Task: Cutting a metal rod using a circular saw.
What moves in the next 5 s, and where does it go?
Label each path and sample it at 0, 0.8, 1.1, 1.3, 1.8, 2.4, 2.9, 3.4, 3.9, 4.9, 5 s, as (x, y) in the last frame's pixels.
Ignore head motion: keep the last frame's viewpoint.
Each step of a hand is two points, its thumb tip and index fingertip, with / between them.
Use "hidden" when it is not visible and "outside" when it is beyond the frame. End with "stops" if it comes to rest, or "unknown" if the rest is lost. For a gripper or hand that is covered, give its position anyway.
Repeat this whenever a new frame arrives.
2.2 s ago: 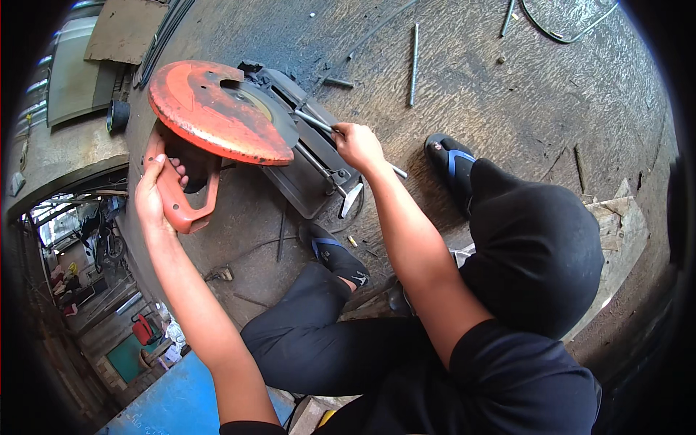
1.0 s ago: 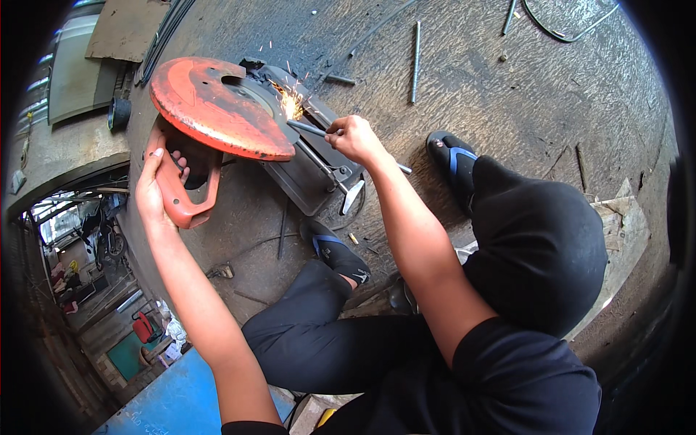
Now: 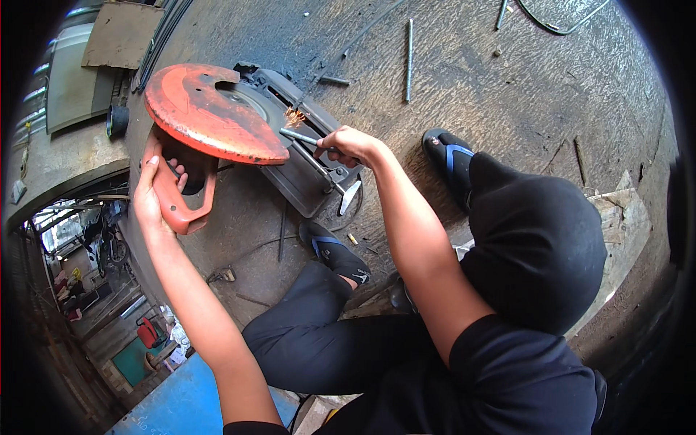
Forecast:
short steel rod: (333, 150) (341, 150) (347, 149) (338, 147) (337, 156) (339, 154) (335, 146) (333, 158) stops
right hand: (319, 145)/(317, 156) (318, 150)/(323, 146) (323, 141)/(325, 142) (329, 135)/(325, 149) (318, 148)/(318, 156) (319, 152)/(321, 147) (330, 136)/(324, 151) (319, 148)/(317, 159) stops

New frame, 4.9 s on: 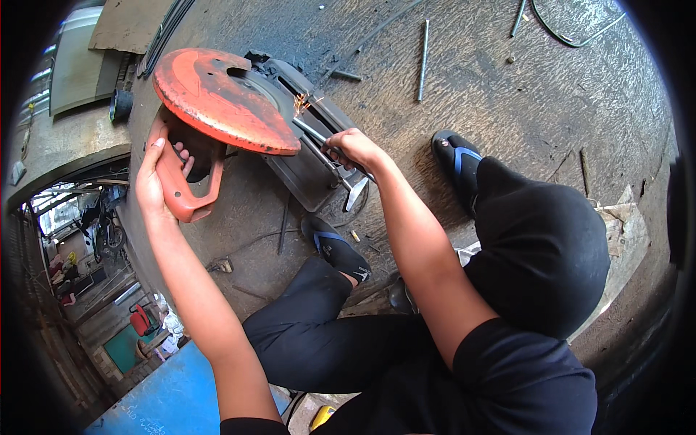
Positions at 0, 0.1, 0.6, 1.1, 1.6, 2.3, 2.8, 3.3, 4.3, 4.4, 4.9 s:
short steel rod: (341, 153) (343, 153) (345, 149) (343, 144) (343, 152) (345, 151) (341, 153) (341, 152) (344, 78) (342, 85) (340, 71)
orange chop saw head with handle: (215, 114) (216, 114) (215, 113) (215, 114) (215, 114) (215, 114) (214, 116) (213, 116) (219, 129) stops
right hand: (329, 144)/(325, 152) (328, 144)/(325, 150) (327, 147)/(329, 135) (337, 132)/(329, 142) (329, 143)/(327, 146) (330, 141)/(329, 139) (330, 142)/(324, 149) (324, 145)/(324, 141) (335, 86)/(342, 82) (330, 93)/(336, 89) (319, 96)/(321, 89)

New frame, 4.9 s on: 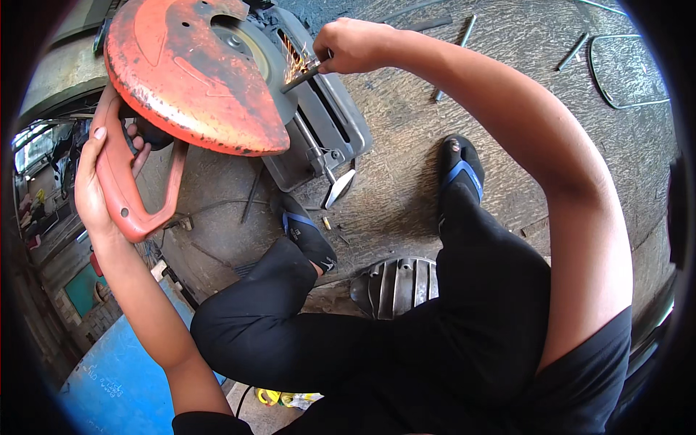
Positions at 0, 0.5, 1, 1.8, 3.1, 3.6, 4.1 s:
short steel rod: (359, 45) (358, 48) (364, 81) (361, 92) (365, 103) (364, 92) (356, 44)
right hand: (324, 69)/(329, 60) (326, 69)/(332, 61) (354, 82)/(361, 93) (340, 95)/(337, 92) (345, 106)/(338, 103) (344, 97)/(334, 87) (343, 59)/(331, 54)

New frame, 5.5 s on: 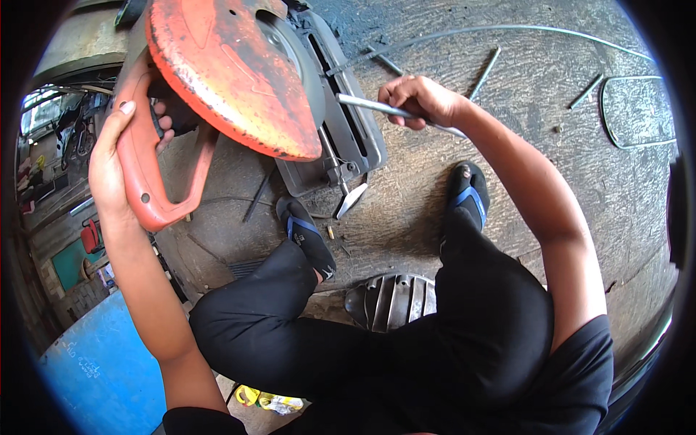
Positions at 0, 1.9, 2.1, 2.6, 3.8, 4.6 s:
short steel rod: (402, 113) (388, 95) (390, 104) (386, 114) (386, 108) (407, 74)
right hand: (393, 101)/(387, 112) (367, 96)/(353, 89) (367, 97)/(372, 109) (363, 112)/(360, 114) (360, 108)/(361, 109) (365, 88)/(371, 85)

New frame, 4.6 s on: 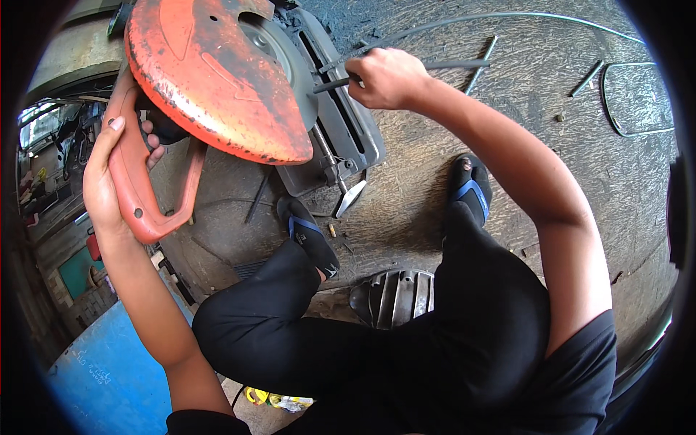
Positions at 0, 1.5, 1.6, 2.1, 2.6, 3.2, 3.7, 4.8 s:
short steel rod: (400, 67) (408, 101) (403, 101) (400, 96) (381, 107) (380, 129) (368, 146) (372, 134)
right hand: (358, 84)/(364, 81) (402, 83)/(390, 106) (399, 82)/(385, 105) (405, 72)/(397, 64) (373, 113)/(382, 114) (356, 108)/(357, 121) (339, 118)/(334, 140) (344, 118)/(344, 129)

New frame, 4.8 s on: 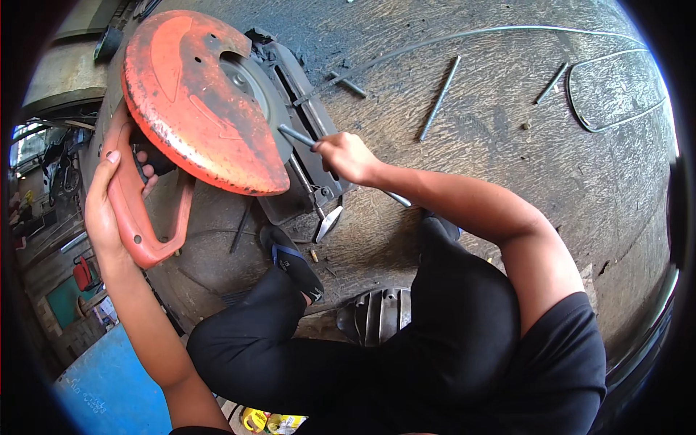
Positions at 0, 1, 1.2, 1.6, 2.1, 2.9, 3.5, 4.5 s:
short steel rod: (345, 162) (341, 172) (341, 171) (344, 164) (338, 175) (336, 156) (338, 173) (345, 161)
right hand: (318, 149)/(319, 159) (319, 159)/(320, 171) (319, 161)/(322, 168) (326, 146)/(314, 160) (319, 156)/(313, 173) (324, 149)/(324, 154) stops

